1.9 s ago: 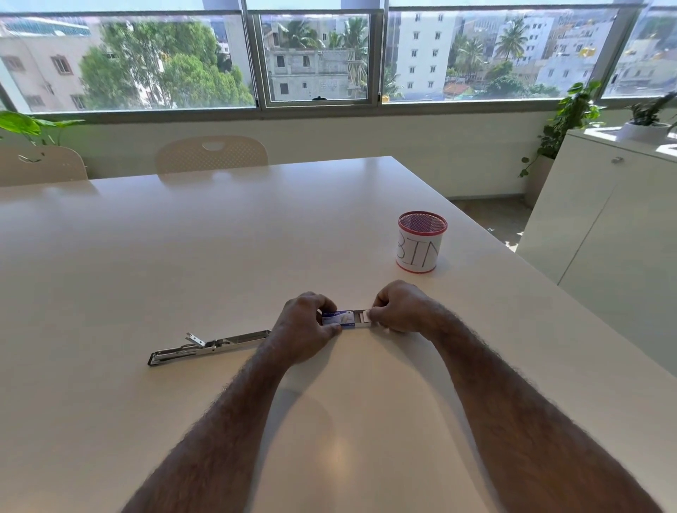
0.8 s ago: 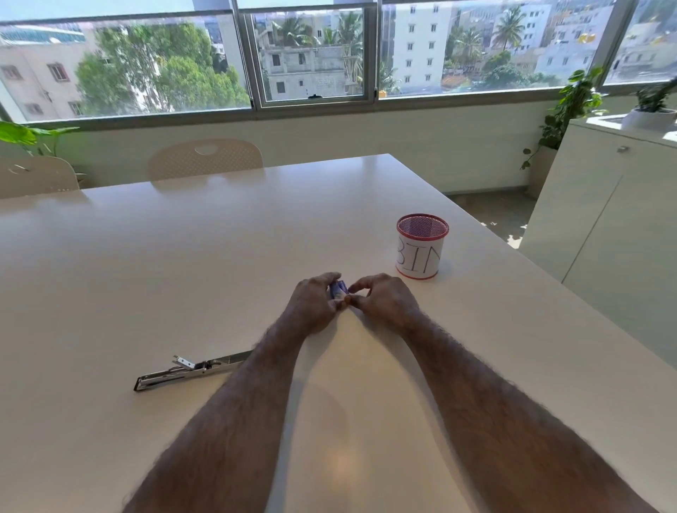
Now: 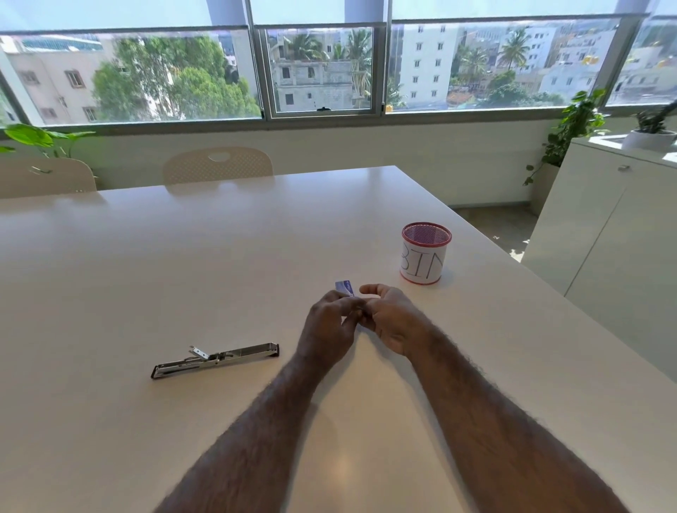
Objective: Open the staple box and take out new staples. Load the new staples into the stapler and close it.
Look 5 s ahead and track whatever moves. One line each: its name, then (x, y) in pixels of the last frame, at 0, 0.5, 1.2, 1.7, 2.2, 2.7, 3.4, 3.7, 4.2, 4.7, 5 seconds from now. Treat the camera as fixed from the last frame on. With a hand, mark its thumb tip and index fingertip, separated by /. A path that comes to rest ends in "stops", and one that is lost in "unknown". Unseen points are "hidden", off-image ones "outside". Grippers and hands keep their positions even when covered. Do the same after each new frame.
metal stapler: (216, 360) (216, 360) (216, 360) (217, 339) (226, 349) (248, 362) (262, 362) (264, 362) (266, 365) stops
strip of staples: hidden (348, 314) (266, 362) (253, 360) (232, 379) (232, 343) (267, 323) (261, 329) (262, 331) stops
left hand: (359, 311)/(365, 297) (346, 319)/(348, 311) (203, 317)/(212, 304) (152, 341)/(148, 337) (202, 339)/(225, 332) (241, 329)/(256, 322) (256, 331)/(271, 333) (257, 331)/(275, 333) (261, 332)/(270, 337) (261, 336)/(273, 341) (260, 335)/(272, 344)
right hand: (358, 308)/(357, 291) (347, 315)/(339, 311) (263, 374)/(262, 356) (245, 371)/(249, 355) (220, 391)/(228, 370) (231, 353)/(234, 339) (262, 335)/(265, 317) (254, 338)/(261, 325) stops

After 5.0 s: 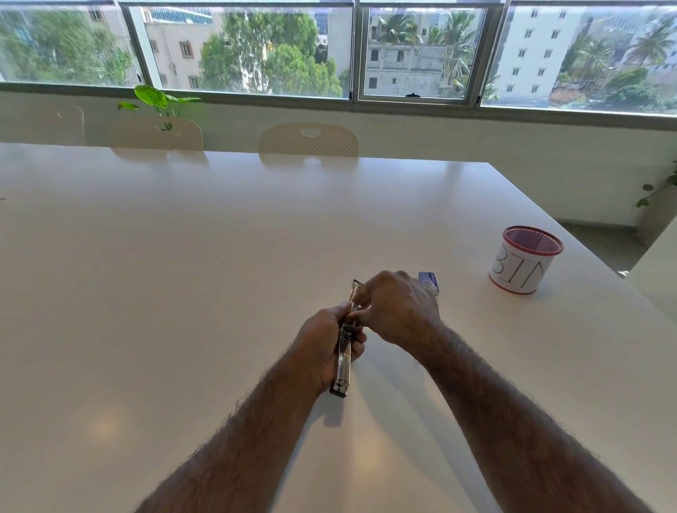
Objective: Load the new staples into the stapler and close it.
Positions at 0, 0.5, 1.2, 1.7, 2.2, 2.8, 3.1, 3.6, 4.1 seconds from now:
metal stapler: (347, 337) (348, 339) (341, 336) (333, 335) (328, 331) (321, 326) (300, 317) (349, 301) (371, 311)
left hand: (348, 306)/(361, 317) (352, 306)/(363, 316) (347, 310)/(359, 317) (343, 311)/(361, 315) (334, 309)/(346, 305) (324, 300)/(343, 303) (299, 294)/(316, 293) (341, 299)/(357, 301) (361, 307)/(381, 307)
right hand: (348, 308)/(352, 297) (350, 308)/(357, 299) (345, 308)/(348, 297) (348, 298)/(346, 290) (335, 304)/(336, 303) (341, 309)/(340, 289) (308, 346)/(298, 321) (363, 267)/(351, 269) (391, 269)/(351, 291)

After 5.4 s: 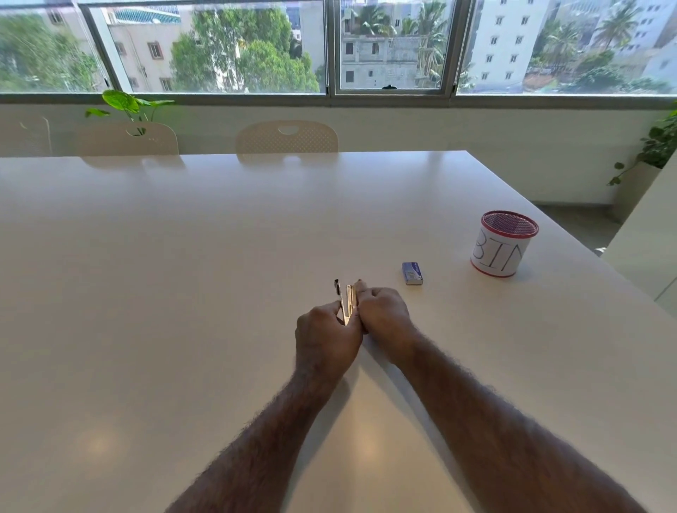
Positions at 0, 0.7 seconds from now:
left hand: (359, 303)/(353, 325) (358, 312)/(335, 331)
right hand: (362, 279)/(349, 305) (364, 282)/(374, 318)

